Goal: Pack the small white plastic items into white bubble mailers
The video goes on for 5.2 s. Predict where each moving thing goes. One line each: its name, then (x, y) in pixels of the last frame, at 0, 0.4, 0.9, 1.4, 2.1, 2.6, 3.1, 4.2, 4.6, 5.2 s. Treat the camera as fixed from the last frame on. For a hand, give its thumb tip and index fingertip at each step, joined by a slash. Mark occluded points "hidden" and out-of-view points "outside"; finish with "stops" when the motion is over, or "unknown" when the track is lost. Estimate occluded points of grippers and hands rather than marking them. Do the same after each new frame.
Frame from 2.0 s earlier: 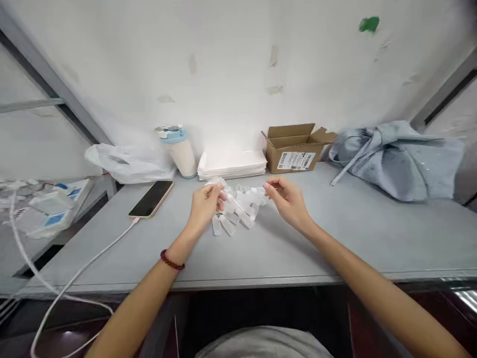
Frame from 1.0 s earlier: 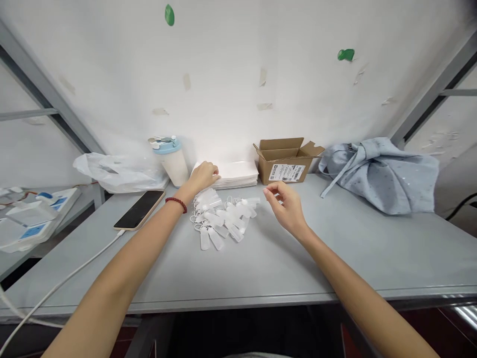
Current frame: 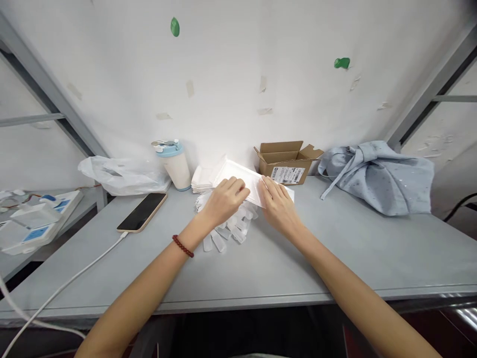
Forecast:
white bubble mailer: (252, 185) (245, 188) (253, 207) (273, 194) (280, 197) (277, 202) (269, 204) (283, 193) (284, 194) (267, 206)
small white plastic tag: hidden hidden hidden (248, 206) (248, 206) (226, 187) (237, 192) hidden hidden hidden
small white plastic tag: hidden hidden hidden hidden hidden (249, 212) (249, 212) (249, 212) (251, 202) (237, 195)
left hand: (238, 191)/(242, 197) (211, 176)/(213, 181) (233, 198)/(234, 201) (225, 188)/(227, 193) (241, 213)/(245, 207) (227, 186)/(225, 180) (233, 193)/(231, 192) (237, 202)/(248, 203) (241, 195)/(245, 196) (234, 194)/(236, 193)
right hand: (268, 198)/(256, 181) (275, 198)/(258, 185) (254, 217)/(251, 184) (269, 200)/(268, 179) (273, 201)/(270, 187) (268, 206)/(262, 190) (265, 206)/(260, 190) (273, 195)/(272, 182) (274, 195)/(274, 182) (262, 210)/(257, 195)

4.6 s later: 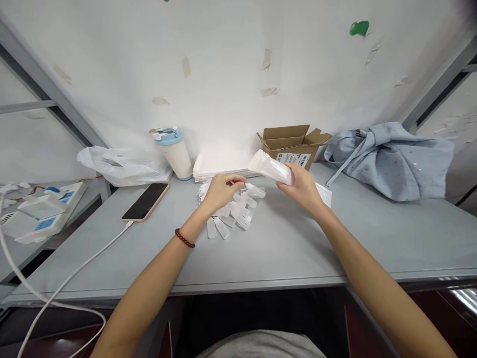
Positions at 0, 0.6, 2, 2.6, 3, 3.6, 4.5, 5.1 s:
white bubble mailer: (291, 179) (278, 190) (284, 185) (276, 190) (277, 191) (281, 198) (284, 198) (280, 196)
small white plastic tag: (255, 190) (241, 183) hidden hidden hidden hidden hidden hidden
small white plastic tag: hidden hidden (221, 172) (237, 183) hidden hidden hidden hidden
left hand: (245, 183)/(249, 184) (238, 182)/(239, 181) (220, 175)/(217, 164) (232, 183)/(232, 183) (244, 187)/(251, 196) (249, 197)/(255, 199) (254, 209)/(259, 216) (243, 200)/(255, 201)
right hand: (279, 182)/(279, 169) (267, 197)/(261, 183) (274, 190)/(270, 177) (267, 196)/(261, 180) (267, 194)/(261, 182) (261, 200)/(259, 179) (262, 200)/(249, 183) (258, 200)/(250, 187)

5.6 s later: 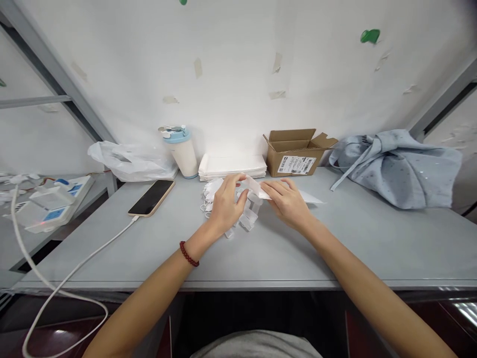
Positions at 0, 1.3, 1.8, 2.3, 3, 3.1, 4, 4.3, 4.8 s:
white bubble mailer: (283, 193) (311, 186) (314, 187) (316, 186) (312, 185) stops
white bubble mailer: (233, 161) (233, 161) (233, 161) (233, 161) (233, 161) (233, 161) (233, 160) (252, 166) (258, 173)
left hand: (245, 190)/(248, 178) (271, 185)/(271, 181) (266, 194)/(268, 190) (270, 193)/(272, 190) (256, 176)/(257, 174) (249, 173)/(248, 170) (240, 164)/(243, 167) (260, 180)/(261, 178) (212, 162)/(213, 164)
right hand: (270, 193)/(258, 187) (293, 196)/(289, 183) (297, 195)/(280, 188) (298, 195)/(279, 189) (293, 195)/(278, 186) (287, 194)/(277, 184) (281, 186)/(278, 180) (277, 185)/(267, 170) (286, 183)/(273, 173)

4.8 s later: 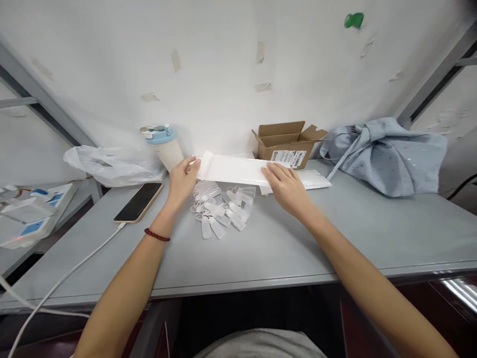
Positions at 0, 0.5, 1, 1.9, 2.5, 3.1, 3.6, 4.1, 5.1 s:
white bubble mailer: (244, 171) (263, 185) (293, 182) (300, 187) (280, 188) (285, 183) (284, 183) (283, 184) (272, 188)
small white plastic tag: hidden hidden hidden (242, 171) (244, 183) hidden hidden hidden hidden
small white plastic tag: hidden hidden hidden hidden hidden (238, 211) (238, 211) (239, 208) (238, 180)
left hand: (198, 162)/(200, 163) (225, 178)/(225, 179) (242, 196)/(249, 189) (237, 184)/(242, 176) (242, 182)/(243, 180) (225, 193)/(239, 189) (223, 202)/(243, 206) (226, 201)/(241, 205) (233, 178)/(233, 171)
right hand: (275, 179)/(262, 170) (260, 201)/(256, 168) (278, 184)/(275, 162) (282, 188)/(275, 174) (269, 194)/(261, 176) (273, 188)/(267, 173) (271, 188)/(267, 175) (272, 188)/(266, 174) (264, 193)/(259, 178)

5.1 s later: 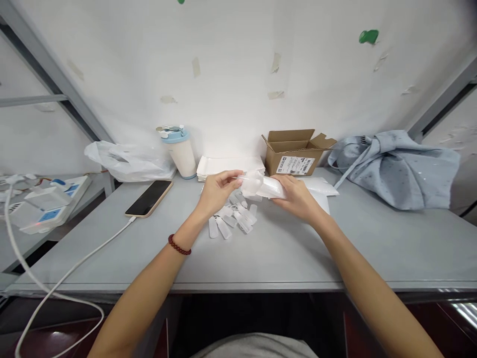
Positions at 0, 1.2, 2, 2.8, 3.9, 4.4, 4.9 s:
white bubble mailer: (285, 192) (287, 193) (278, 203) (283, 195) (285, 199) (287, 199) (285, 203)
left hand: (244, 180)/(243, 173) (239, 183)/(240, 178) (246, 208)/(250, 216) (219, 210)/(228, 206) (252, 194)/(253, 207) (246, 186)/(242, 188) (242, 183)/(245, 197)
right hand: (273, 197)/(268, 181) (272, 199)/(265, 184) (265, 207)/(256, 195) (272, 199)/(267, 182) (264, 203)/(260, 187) (268, 203)/(261, 182) (269, 202)/(252, 191)

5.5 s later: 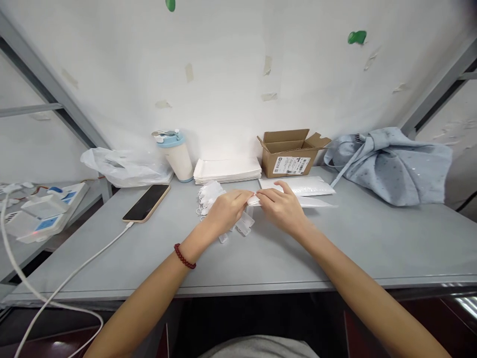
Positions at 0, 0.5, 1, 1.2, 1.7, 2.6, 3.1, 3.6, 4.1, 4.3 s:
white bubble mailer: (289, 202) (297, 175) (302, 182) (303, 182) stops
white bubble mailer: (227, 168) (227, 168) (227, 168) (227, 168) (227, 168) (245, 170) (244, 171) (278, 195) (290, 194) (294, 195)
left hand: (243, 200)/(255, 199) (262, 177)/(264, 181) (271, 182)/(269, 179) (265, 182)/(263, 181) (242, 170)/(242, 167) (261, 187)/(265, 184) (202, 168)/(203, 164) (244, 192)/(249, 183) (235, 195)/(241, 196) (228, 203)/(236, 206)
right hand: (264, 196)/(255, 203) (270, 189)/(273, 168) (292, 188)/(286, 182) (288, 189)/(285, 185) (282, 191)/(284, 179) (274, 185)/(264, 184) (280, 184)/(262, 176) (258, 208)/(260, 169) (271, 198)/(266, 180) (272, 196)/(270, 178)

